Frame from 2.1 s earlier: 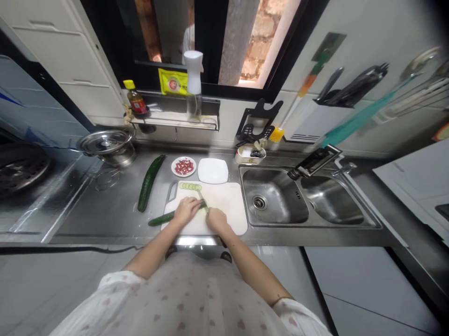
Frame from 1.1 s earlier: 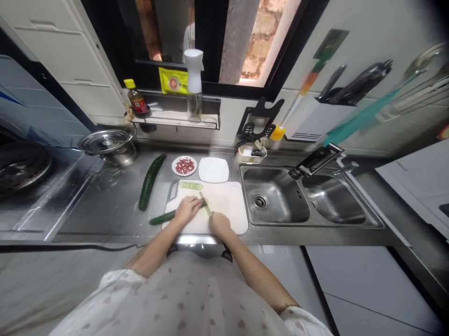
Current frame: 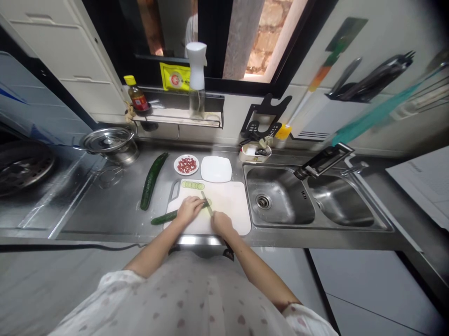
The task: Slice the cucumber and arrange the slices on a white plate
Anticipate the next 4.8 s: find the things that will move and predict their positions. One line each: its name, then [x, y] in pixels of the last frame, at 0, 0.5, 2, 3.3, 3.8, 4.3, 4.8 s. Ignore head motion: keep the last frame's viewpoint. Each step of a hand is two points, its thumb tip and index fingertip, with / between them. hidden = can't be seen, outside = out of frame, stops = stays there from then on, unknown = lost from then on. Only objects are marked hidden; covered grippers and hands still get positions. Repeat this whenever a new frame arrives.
kitchen cleaver: [211, 211] [209, 207] [210, 210] [220, 230] [223, 228] [228, 224] [230, 224]
right hand: [214, 217]/[213, 218] [212, 212]/[210, 213] [215, 217]/[212, 217] [226, 240]/[225, 240] [226, 233]/[226, 236] [229, 227]/[228, 231] [232, 226]/[231, 230]

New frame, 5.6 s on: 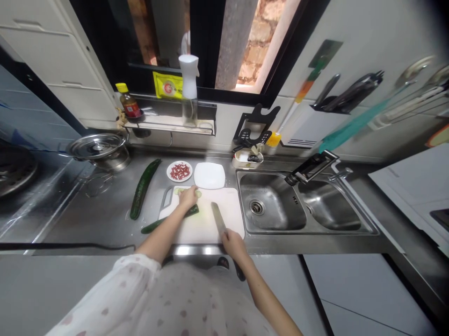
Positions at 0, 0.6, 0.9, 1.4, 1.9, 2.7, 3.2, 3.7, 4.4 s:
kitchen cleaver: [222, 231] [221, 228] [222, 228] [218, 228] [209, 222] [206, 219] stops
left hand: [196, 194]/[197, 188] [196, 195]/[196, 193] [195, 195]/[195, 193] [195, 211]/[194, 206] [195, 211]/[197, 206] stops
right hand: [225, 233]/[223, 237] [224, 231]/[222, 235] [224, 231]/[222, 235] [220, 230]/[219, 234] [212, 226]/[212, 229] [208, 222]/[209, 224] stops

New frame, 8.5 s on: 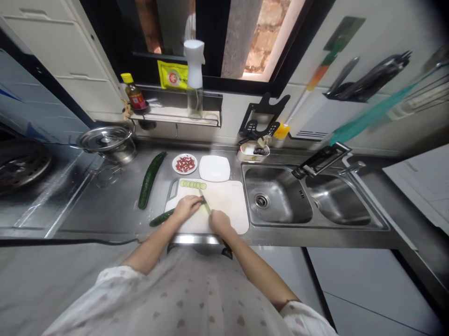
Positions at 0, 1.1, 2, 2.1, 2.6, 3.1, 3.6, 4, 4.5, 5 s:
kitchen cleaver: [208, 209] [210, 212] [210, 210] [209, 209] [207, 207] [211, 218] [225, 219] [230, 223] [227, 223] [230, 220]
small thin cucumber slice: hidden hidden hidden hidden hidden hidden [211, 210] [211, 210] [207, 214] [166, 172]
left hand: [200, 204]/[204, 200] [200, 203]/[203, 200] [200, 203]/[203, 200] [200, 203]/[203, 200] [200, 203]/[203, 200] [199, 203]/[202, 199] [197, 199]/[199, 194] [205, 198]/[208, 196] [207, 213]/[209, 211] [174, 177]/[174, 176]
right hand: [213, 216]/[211, 217] [214, 218]/[213, 220] [213, 214]/[212, 217] [212, 214]/[212, 216] [211, 214]/[210, 215] [217, 226]/[215, 227] [232, 227]/[229, 223] [238, 226]/[232, 215] [234, 225]/[228, 215] [236, 224]/[233, 214]

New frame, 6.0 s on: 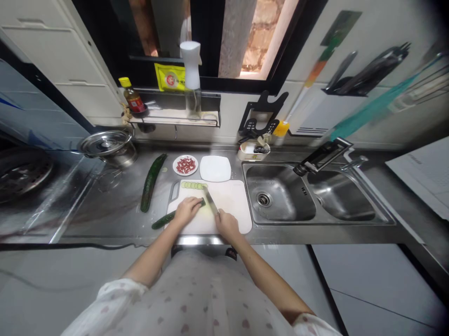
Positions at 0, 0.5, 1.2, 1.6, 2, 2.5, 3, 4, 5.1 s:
right hand: [218, 213]/[218, 216] [214, 213]/[214, 215] [214, 215]/[213, 216] [217, 222]/[216, 224] [215, 217]/[213, 217] [218, 223]/[216, 224] [214, 220]/[213, 219] [216, 221]/[215, 221] [213, 216]/[212, 216]

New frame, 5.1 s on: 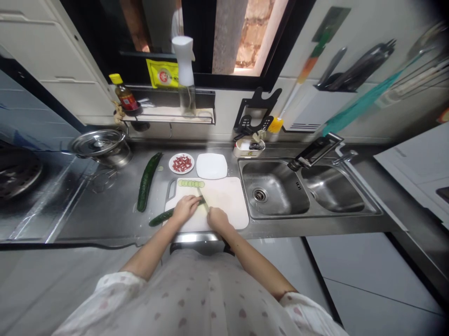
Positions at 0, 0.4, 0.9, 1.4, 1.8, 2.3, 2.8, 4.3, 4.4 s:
kitchen cleaver: [207, 206] [209, 211] [207, 208] [208, 209] [209, 210] [207, 208] [206, 206] [216, 220] [221, 219]
right hand: [211, 213]/[210, 213] [213, 217]/[212, 217] [212, 214]/[210, 214] [213, 217]/[210, 217] [213, 217]/[212, 217] [212, 215]/[210, 216] [211, 213]/[208, 213] [222, 228]/[221, 229] [228, 225]/[226, 224]

